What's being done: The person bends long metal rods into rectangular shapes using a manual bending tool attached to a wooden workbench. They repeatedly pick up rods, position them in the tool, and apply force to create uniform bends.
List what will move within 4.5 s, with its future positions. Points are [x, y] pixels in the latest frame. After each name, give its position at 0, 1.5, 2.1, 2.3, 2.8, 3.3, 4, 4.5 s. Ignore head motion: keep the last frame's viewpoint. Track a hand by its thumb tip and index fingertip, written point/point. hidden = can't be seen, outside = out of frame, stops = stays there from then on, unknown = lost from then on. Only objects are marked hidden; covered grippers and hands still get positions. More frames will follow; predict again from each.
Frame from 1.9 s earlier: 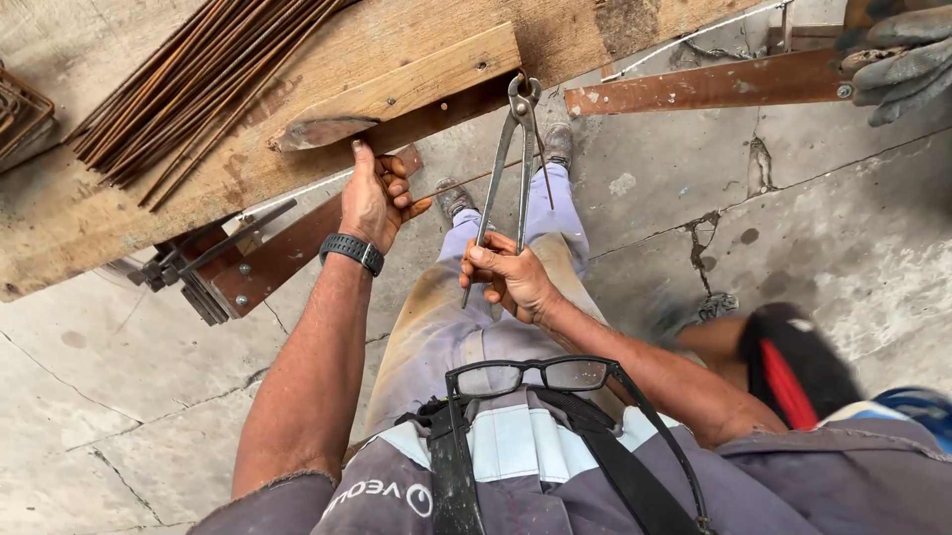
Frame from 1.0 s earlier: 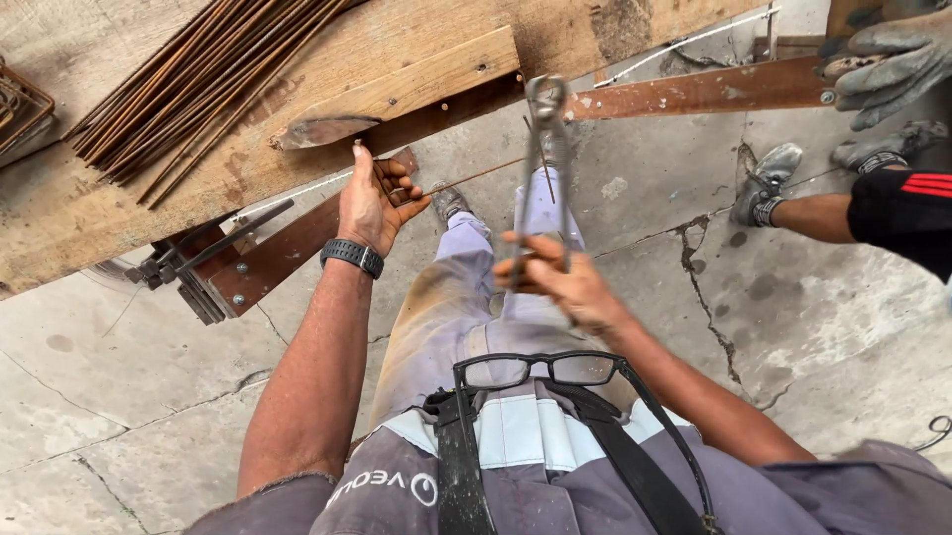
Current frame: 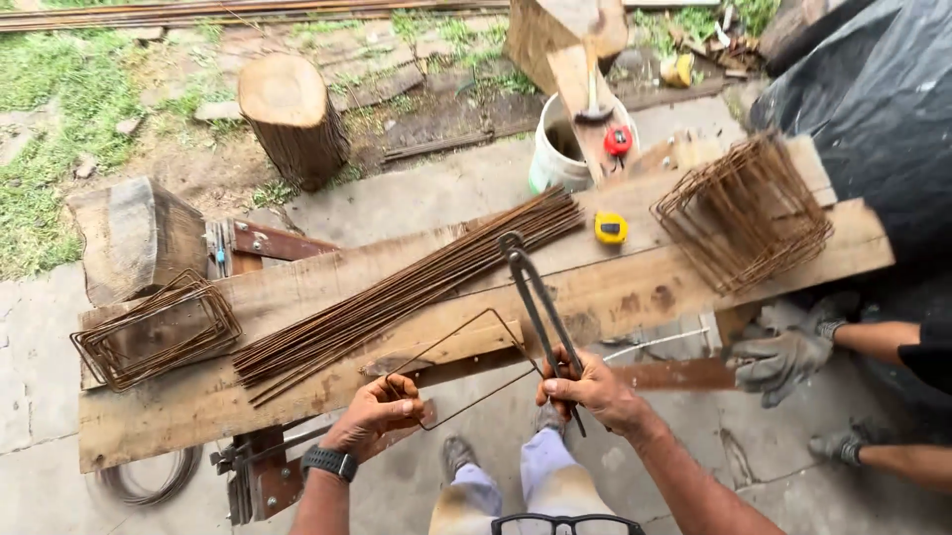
long-handled steel pincers: [541, 312] [545, 291] [517, 292] [513, 292] [520, 301] [520, 304] [592, 357] [603, 374]
thin rusty metal rod: [464, 369] [539, 407] [511, 408] [513, 410] [515, 424] [516, 420] [516, 418] [514, 412]
left hand: [415, 407]/[411, 392] [502, 365]/[512, 370] [470, 368]/[480, 375] [472, 370]/[483, 379] [473, 371]/[489, 386] [474, 370]/[491, 386] [486, 373]/[492, 396] [476, 372]/[491, 389]
right hand: [543, 385]/[546, 378] [561, 346]/[566, 341] [536, 343]/[538, 338] [537, 346]/[545, 338] [536, 349]/[546, 337] [536, 350]/[547, 339] [616, 379]/[625, 385] [629, 390]/[618, 393]

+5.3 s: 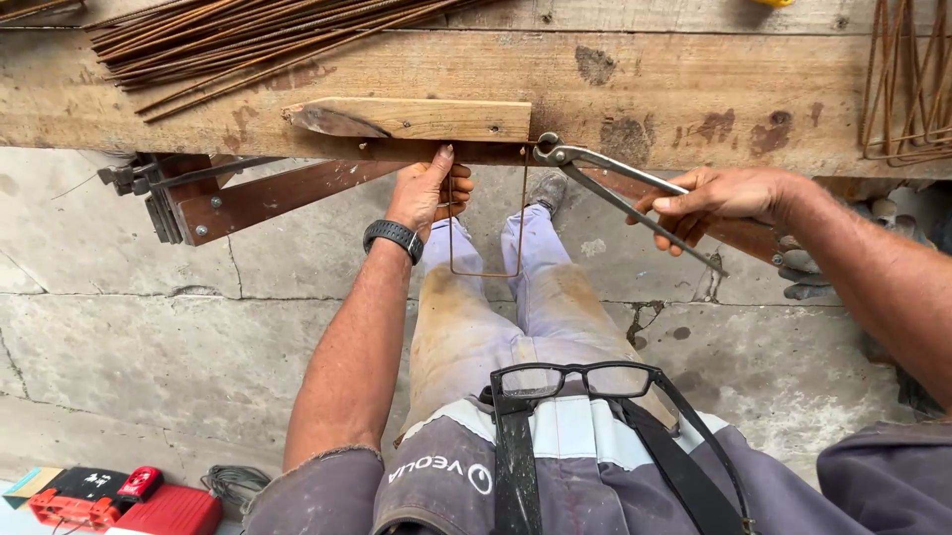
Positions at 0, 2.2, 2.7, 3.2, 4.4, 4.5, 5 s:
long-handled steel pincers: [617, 189] hidden [632, 192] [661, 359] [667, 344] [663, 343] [624, 329]
thin rusty metal rod: [486, 208] [482, 194] [543, 162] [712, 108] hidden hidden hidden
left hand: [450, 146]/[467, 173] [463, 271]/[474, 265] [488, 233]/[493, 223] [634, 203]/[632, 195] outside outside outside

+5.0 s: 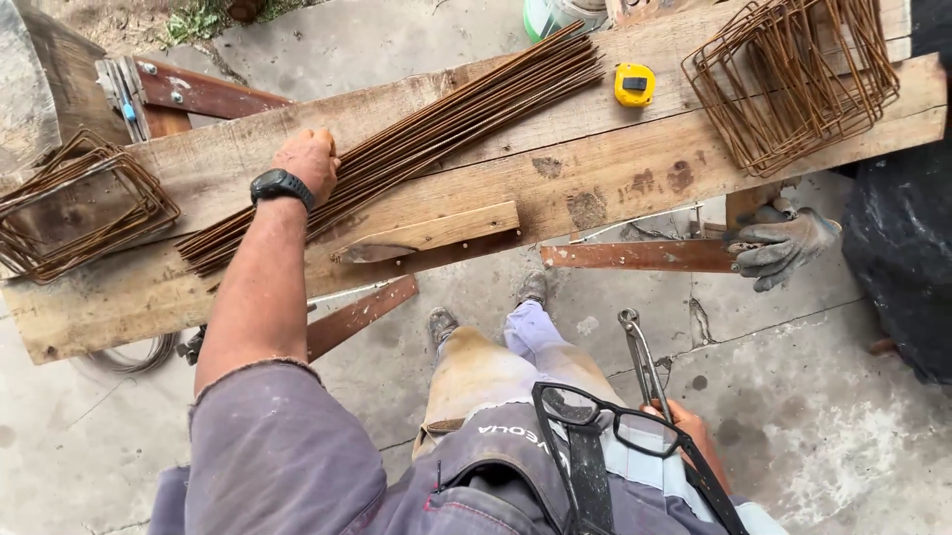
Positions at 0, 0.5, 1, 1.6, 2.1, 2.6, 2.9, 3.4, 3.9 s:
long-handled steel pincers: [644, 369] [620, 380] [583, 377] [581, 371] [599, 324] [590, 266] [589, 251] [588, 257] [560, 300]
thin rusty metal rod: hidden [383, 131] [356, 216] [338, 274] [332, 275] [341, 282] [336, 287] [345, 274] [335, 283]
left hand: [337, 163]/[327, 158] [338, 163]/[335, 148] [320, 228]/[314, 240] [304, 285]/[292, 283] [304, 285]/[287, 285] [300, 291]/[285, 290] stops
right hand: [649, 489]/[651, 483] [621, 421]/[620, 415] [587, 422]/[583, 427] [586, 414]/[583, 416] [612, 362]/[606, 349] [624, 279]/[601, 278] [625, 251]/[611, 270] [625, 292]/[634, 284] [564, 357]/[575, 356]

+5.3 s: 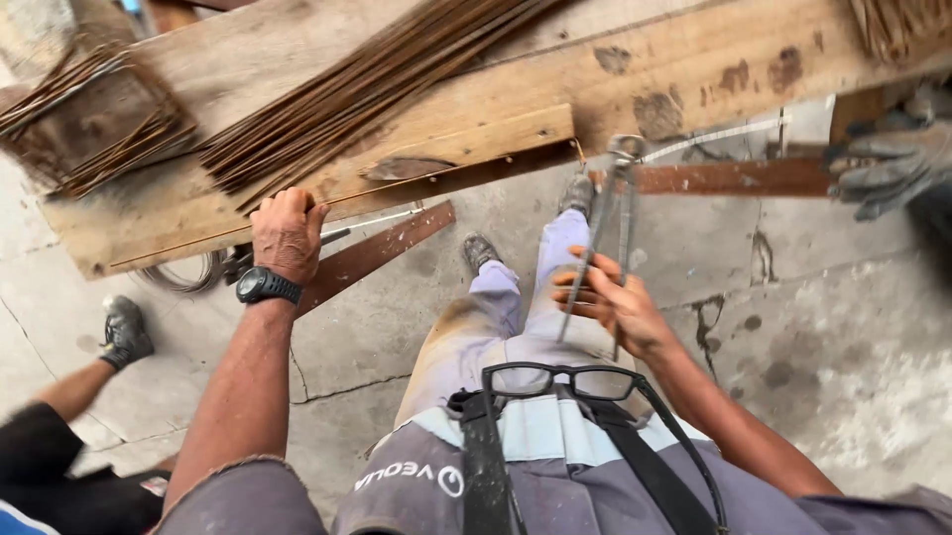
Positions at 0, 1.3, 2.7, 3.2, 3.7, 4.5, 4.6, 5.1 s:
long-handled steel pincers: [613, 230] [556, 77] [609, 64] [646, 58] [685, 80] [664, 157] [664, 157] [624, 205]
thin rusty metal rod: [342, 199] [552, 156] [610, 130] [614, 130] [635, 122] [639, 136] [637, 132] [593, 160]
left hand: [328, 209]/[308, 208] [525, 204]/[514, 185] [434, 182]/[449, 194] [429, 182]/[450, 197] [430, 182]/[448, 201] [425, 188]/[442, 210] [424, 189]/[442, 210] [430, 184]/[447, 206]
right hand: [593, 269]/[571, 249] [534, 147]/[537, 158] [640, 123]/[650, 120] [660, 122]/[672, 117] [696, 129]/[699, 126] [703, 160]/[688, 190] [698, 162]/[706, 196] [623, 274]/[644, 263]

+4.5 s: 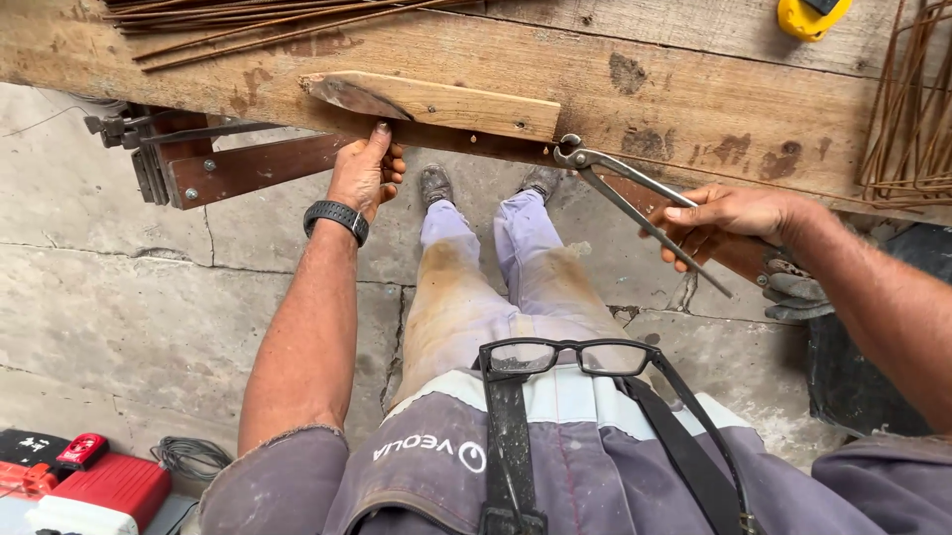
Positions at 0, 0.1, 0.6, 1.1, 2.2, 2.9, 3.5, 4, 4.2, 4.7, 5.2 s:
long-handled steel pincers: [637, 193] [638, 193] [579, 225] [513, 212] [568, 235] [629, 241] [613, 101] [627, 93] [660, 119] [635, 216] [632, 197]
thin rusty metal rod: [625, 160] [623, 158] [569, 167] [550, 175] [558, 163] [584, 147] [578, 149] [588, 143] [590, 144] [600, 145] [600, 147]
left hand: [385, 121]/[398, 152] [384, 121]/[397, 151] [393, 118]/[405, 148] [392, 113]/[410, 146] [397, 109]/[420, 143] [354, 111]/[391, 153] [454, 141]/[483, 164] [478, 143]/[484, 171] [474, 136]/[490, 161] stops
right hand: [668, 216]/[644, 234] [665, 214]/[656, 247] [548, 292]/[572, 288] [452, 248]/[461, 245] [528, 262]/[533, 264] [570, 277]/[571, 282] [633, 167]/[639, 170] [633, 145]/[649, 151] [661, 188]/[678, 192] [677, 253]/[645, 247] [681, 225]/[660, 252]

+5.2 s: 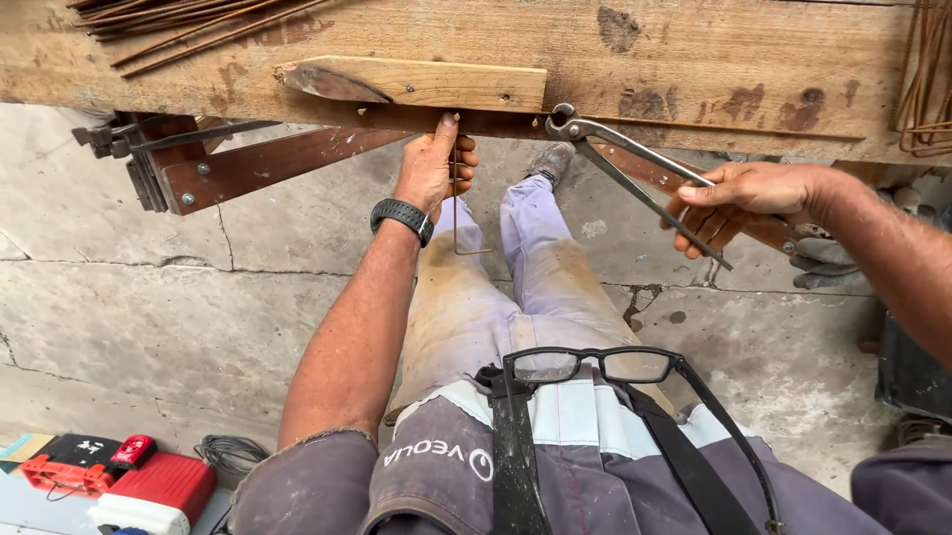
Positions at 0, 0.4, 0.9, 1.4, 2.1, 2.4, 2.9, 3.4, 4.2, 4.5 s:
long-handled steel pincers: [628, 169] [612, 185] [521, 201] [496, 190] [500, 193] [550, 235] [570, 213] [596, 229] [598, 82] [593, 48]
thin rusty metal rod: [588, 119] [560, 121] [544, 164] [535, 169] [537, 182] [537, 179] [539, 179] [541, 187] [443, 129] [458, 115]
left hand: [449, 112]/[471, 146] [455, 111]/[474, 143] [458, 109]/[473, 152] [459, 107]/[471, 156] [459, 109]/[470, 164] [457, 109]/[471, 166] [459, 112]/[470, 173] [463, 120]/[474, 154] [331, 114]/[354, 160] [359, 125]/[379, 168]
right hand: [682, 196]/[662, 227] [628, 269]/[635, 265] [465, 267]/[469, 262] [427, 241]/[432, 237] [444, 237]/[434, 229] [503, 283]/[498, 269] [526, 259]/[531, 263] [535, 280]/[548, 271] [584, 180]/[601, 178] [590, 125]/[596, 115]

